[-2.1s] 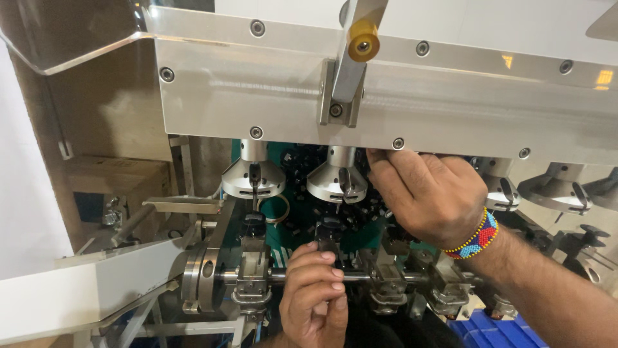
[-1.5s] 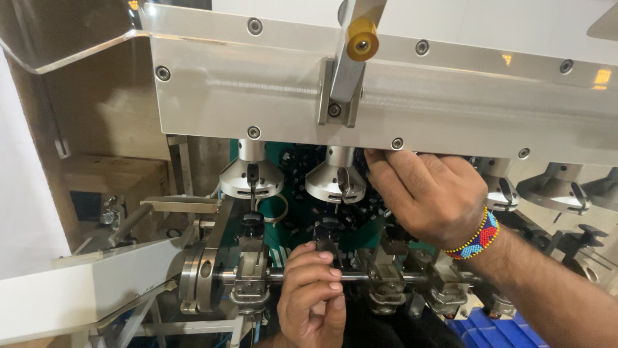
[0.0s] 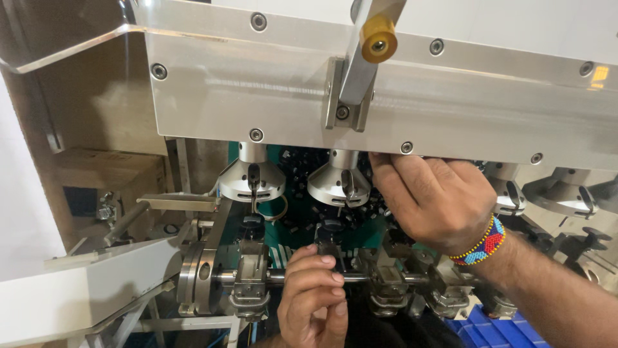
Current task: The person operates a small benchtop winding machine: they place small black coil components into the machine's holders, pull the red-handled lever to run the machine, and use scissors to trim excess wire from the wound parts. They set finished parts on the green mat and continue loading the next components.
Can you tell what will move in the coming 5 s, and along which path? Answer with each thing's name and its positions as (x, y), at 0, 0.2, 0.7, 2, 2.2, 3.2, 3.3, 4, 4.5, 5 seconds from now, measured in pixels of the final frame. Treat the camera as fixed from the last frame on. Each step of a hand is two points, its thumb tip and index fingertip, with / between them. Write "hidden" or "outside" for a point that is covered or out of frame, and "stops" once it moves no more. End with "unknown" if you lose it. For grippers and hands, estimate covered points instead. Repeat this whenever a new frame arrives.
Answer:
left hand: (341, 295)/(335, 293) (341, 296)/(336, 293) (342, 295)/(336, 293) (336, 285)/(332, 278) (336, 285)/(333, 277) outside/(343, 314) outside/(368, 323) outside outside outside
right hand: (392, 163)/(380, 147) (389, 159)/(378, 146) (389, 159)/(379, 148) (390, 167)/(382, 163) (387, 170)/(380, 165) (418, 307)/(419, 300) (407, 337)/(409, 332) (328, 256)/(311, 250) outside outside

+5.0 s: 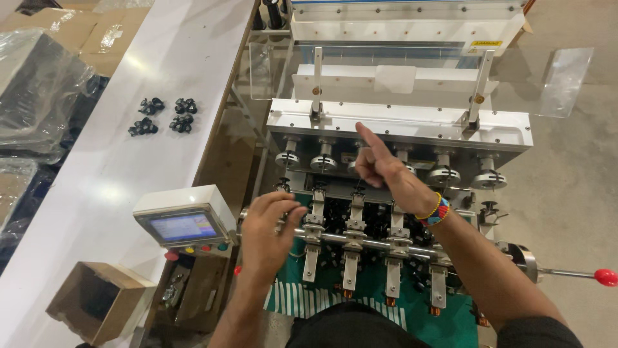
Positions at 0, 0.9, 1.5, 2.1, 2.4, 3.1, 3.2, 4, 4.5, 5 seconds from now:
left hand: (304, 210)/(296, 207) (333, 162)/(325, 163) (331, 198)/(329, 201) (332, 205)/(331, 213) (332, 213)/(330, 219) (332, 222)/(330, 229) (332, 222)/(330, 230) (334, 225)/(330, 230) (315, 194)/(315, 197) (323, 176)/(320, 178)
right hand: (396, 172)/(360, 125) (338, 165)/(336, 158) (348, 146)/(348, 143) (349, 146)/(351, 146) (350, 147)/(353, 147) (351, 150)/(352, 148) (351, 149)/(352, 148) (348, 149)/(349, 145) (336, 158)/(329, 154) (337, 158)/(330, 154)

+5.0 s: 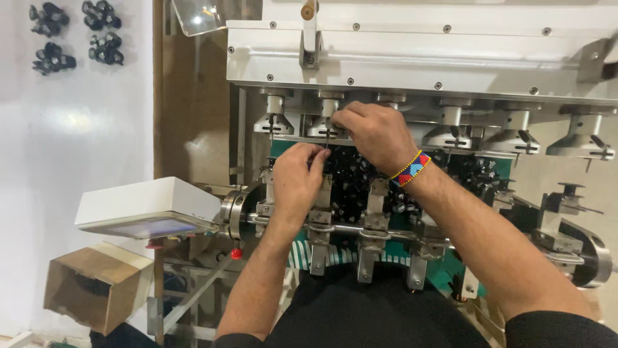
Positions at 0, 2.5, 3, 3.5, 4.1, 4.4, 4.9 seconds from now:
clear safety cover with warning label: (415, 10) hidden (443, 82) (442, 106) stops
left hand: (328, 151)/(323, 151) (321, 300)/(328, 290) (318, 288)/(324, 281) (320, 300)/(318, 284) (318, 308)/(323, 292) (318, 305)/(325, 291) (330, 303)/(339, 297)

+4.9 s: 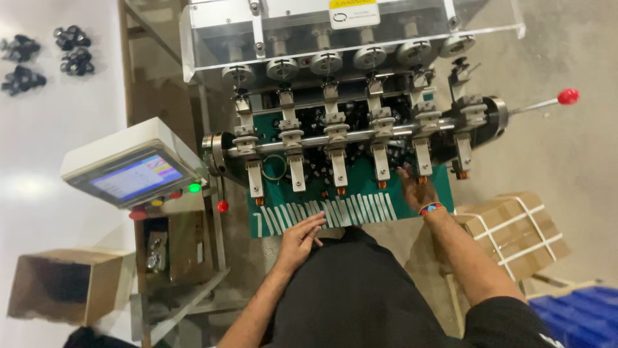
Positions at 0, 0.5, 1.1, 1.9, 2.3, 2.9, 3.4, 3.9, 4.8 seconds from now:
black-handled scissors: hidden hidden hidden (377, 201) (375, 203) (408, 215) (336, 142) (334, 138) (324, 135)
left hand: (317, 228)/(324, 221) (336, 213)/(338, 204) (331, 208)/(331, 201) (327, 212)/(330, 204) (327, 215)/(331, 208) (322, 235)/(324, 227) (324, 261)/(327, 251) (319, 270)/(322, 258) (327, 267)/(332, 254)
right hand: (402, 181)/(397, 172) (415, 149)/(412, 140) (421, 156)/(420, 142) (392, 210)/(391, 201) (389, 212)/(388, 205) (418, 221)/(408, 206) (342, 159)/(343, 133) (340, 146)/(338, 134) (335, 137)/(333, 130)

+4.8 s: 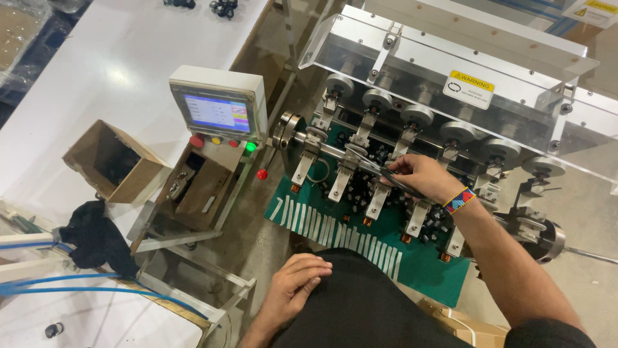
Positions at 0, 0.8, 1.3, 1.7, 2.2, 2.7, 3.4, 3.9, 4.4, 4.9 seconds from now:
black-handled scissors: (380, 171) (400, 213) (385, 250) (395, 270) outside (570, 230) outside outside outside (520, 213)
left hand: (320, 279)/(330, 271) (189, 194)/(195, 188) outside outside (523, 204)/(520, 199) (534, 196)/(519, 194) (549, 210)/(549, 206) (551, 196)/(557, 188) (550, 210)/(552, 206) (492, 179)/(475, 177)
right hand: (389, 178)/(390, 172) (404, 220)/(403, 203) (388, 257)/(389, 245) (400, 285)/(403, 262) (615, 275)/outside (583, 244)/(582, 223) outside outside outside (530, 229)/(533, 205)

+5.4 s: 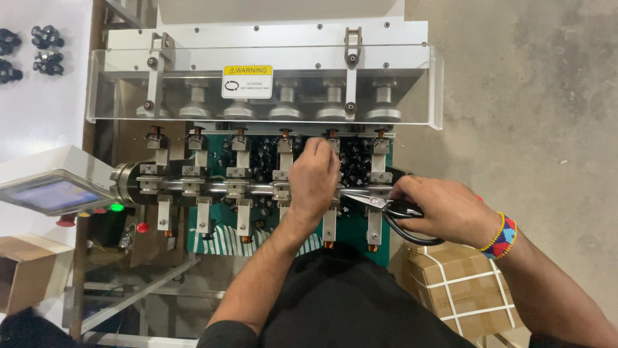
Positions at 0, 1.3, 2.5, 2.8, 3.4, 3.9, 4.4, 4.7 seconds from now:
black-handled scissors: (387, 206) (333, 204) (267, 199) (288, 225) (301, 232) (250, 205) (235, 178) (237, 179)
left hand: (334, 153)/(330, 149) (285, 153)/(281, 149) (216, 139)/(212, 137) (217, 144)/(213, 142) (247, 153)/(243, 156) (172, 142)/(170, 144) (184, 169)/(186, 166) (189, 167)/(190, 160)
right hand: (398, 219)/(397, 194) (347, 219)/(341, 193) (279, 214)/(277, 187) (303, 238)/(295, 210) (314, 245)/(307, 219) (261, 227)/(256, 192) (239, 200)/(248, 168) (237, 200)/(250, 171)

